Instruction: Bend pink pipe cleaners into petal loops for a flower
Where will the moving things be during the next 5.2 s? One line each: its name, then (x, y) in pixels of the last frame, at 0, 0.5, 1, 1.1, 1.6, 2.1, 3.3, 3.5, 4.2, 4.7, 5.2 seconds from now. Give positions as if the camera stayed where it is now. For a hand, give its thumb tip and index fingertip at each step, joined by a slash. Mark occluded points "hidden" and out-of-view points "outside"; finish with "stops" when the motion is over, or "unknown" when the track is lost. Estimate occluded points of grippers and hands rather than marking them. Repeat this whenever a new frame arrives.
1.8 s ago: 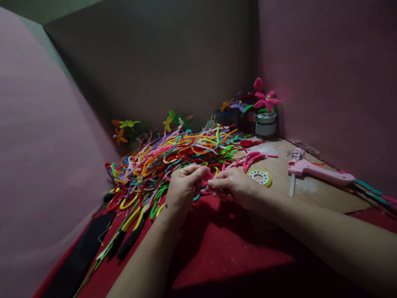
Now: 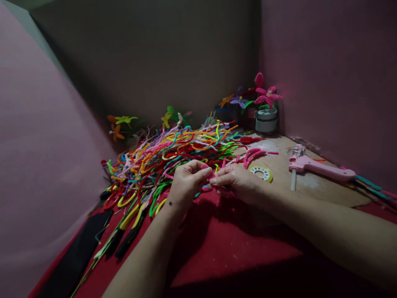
pink pipe cleaner petal: (210, 175) (218, 163) (217, 164) (216, 164) (217, 161) stops
left hand: (213, 170)/(209, 172) (218, 171)/(211, 173) (216, 172)/(214, 177) (216, 172)/(213, 177) (220, 177)/(221, 181) (215, 169)/(218, 173) (216, 174)/(221, 174) (215, 174)/(219, 174) (216, 176)/(220, 176) (215, 177)/(214, 187) (216, 171)/(218, 175)
right hand: (210, 183)/(216, 189) (214, 166)/(218, 169) (217, 170)/(223, 171) (216, 170)/(222, 173) (218, 172)/(221, 175) (215, 169)/(215, 169) (215, 165)/(217, 168) (216, 165)/(217, 167) (218, 167)/(217, 169) (217, 172)/(223, 173) (218, 169)/(216, 171)

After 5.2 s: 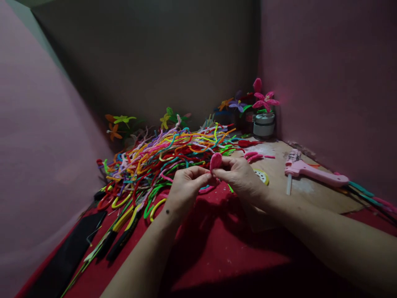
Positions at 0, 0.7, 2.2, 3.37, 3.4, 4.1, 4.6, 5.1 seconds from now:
pink pipe cleaner petal: (215, 164) (216, 163) (215, 170) (225, 179) (225, 179) (216, 167) (251, 148) (244, 161)
left hand: (213, 175)/(215, 178) (212, 171)/(213, 179) (219, 174)/(219, 183) (228, 188)/(221, 194) (227, 184)/(221, 192) (215, 170)/(211, 177) (247, 152)/(246, 158) (218, 153)/(216, 158)
right hand: (215, 172)/(213, 174) (213, 171)/(215, 175) (214, 165)/(215, 171) (218, 156)/(216, 164) (218, 155)/(216, 163) (219, 158)/(212, 159) unknown

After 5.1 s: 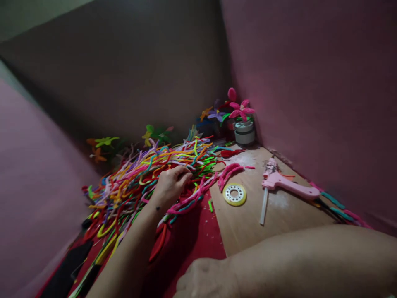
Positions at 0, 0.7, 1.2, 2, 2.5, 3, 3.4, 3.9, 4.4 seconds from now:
long pink pipe cleaner: (188, 200) (175, 208) (178, 206) (187, 189) (173, 184) (181, 192) (179, 204) (174, 180) (168, 188)
left hand: (192, 176)/(191, 181) (167, 210)/(168, 214) (172, 213)/(176, 217) (162, 201)/(165, 207) (131, 184)/(132, 186) (138, 186)/(137, 189) (142, 185)/(149, 184) (179, 185)/(183, 182) (152, 173)/(152, 178)
right hand: outside outside (185, 198)/(180, 204) (223, 139)/(211, 143) (217, 156)/(209, 153) (214, 153)/(208, 150) (204, 156)/(191, 162) (185, 189)/(181, 198) (183, 198)/(180, 201)

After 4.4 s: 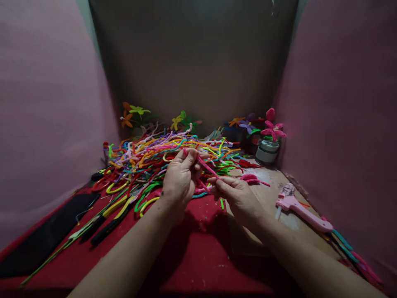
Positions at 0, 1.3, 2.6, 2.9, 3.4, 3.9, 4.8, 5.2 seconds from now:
long pink pipe cleaner: (208, 169) (213, 165) (206, 159) (208, 161) (207, 168) (209, 163) (209, 167) (209, 167)
left hand: (201, 150)/(197, 155) (222, 176)/(220, 179) (216, 172)/(212, 174) (215, 172)/(213, 174) (221, 179)/(219, 182) (218, 176)/(215, 179) stops
right hand: (216, 182)/(210, 184) (218, 182)/(220, 191) (218, 190)/(216, 195) (220, 186)/(213, 196) (219, 184)/(215, 193) (216, 187)/(218, 194) (219, 185)/(218, 192) (217, 189)/(219, 193)

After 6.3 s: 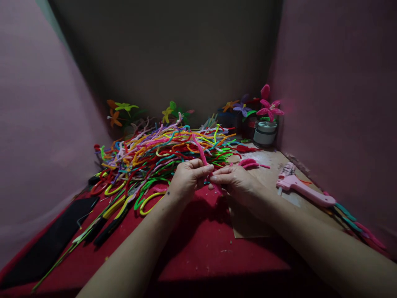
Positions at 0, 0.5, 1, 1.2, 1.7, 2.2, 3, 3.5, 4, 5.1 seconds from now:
long pink pipe cleaner: (204, 159) (205, 161) (208, 160) (209, 162) (200, 185) (205, 171) (218, 163) (213, 172) (212, 176) (213, 177)
left hand: (214, 167)/(208, 172) (214, 168)/(206, 178) (212, 176)/(213, 181) (208, 182)/(207, 187) (213, 176)/(206, 180) (213, 176)/(213, 179) (210, 172)/(213, 175) (209, 176)/(205, 184) (211, 173)/(207, 182) (214, 172)/(212, 176)
right hand: (211, 182)/(214, 186) (212, 179)/(215, 182) (214, 183)/(216, 186) (213, 185)/(212, 191) (219, 177)/(216, 183) (214, 180)/(211, 183) (215, 177)/(214, 184) (220, 165)/(215, 168) (215, 182)/(219, 192) (211, 182)/(214, 193)

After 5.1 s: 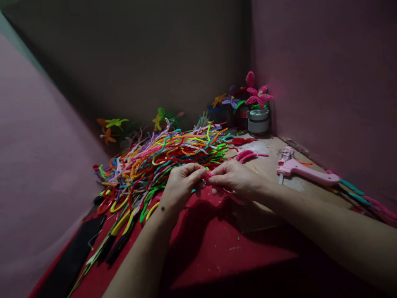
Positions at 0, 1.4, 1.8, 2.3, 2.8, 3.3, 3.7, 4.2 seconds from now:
long pink pipe cleaner: (209, 176) (211, 178) (215, 188) (219, 162) (220, 163) (220, 162) (219, 163) (213, 169)
left hand: (209, 171)/(208, 176) (210, 172)/(206, 178) (207, 170)/(205, 177) (218, 183)/(226, 180) (227, 193)/(234, 195) (224, 189)/(231, 181) (221, 187)/(228, 187) (211, 179)/(213, 179)
right hand: (208, 182)/(213, 192) (208, 184)/(214, 192) (206, 184)/(209, 192) (214, 165)/(218, 170) (215, 165)/(219, 169) (215, 168)/(220, 170) (215, 170)/(221, 172) (219, 179)/(225, 179)

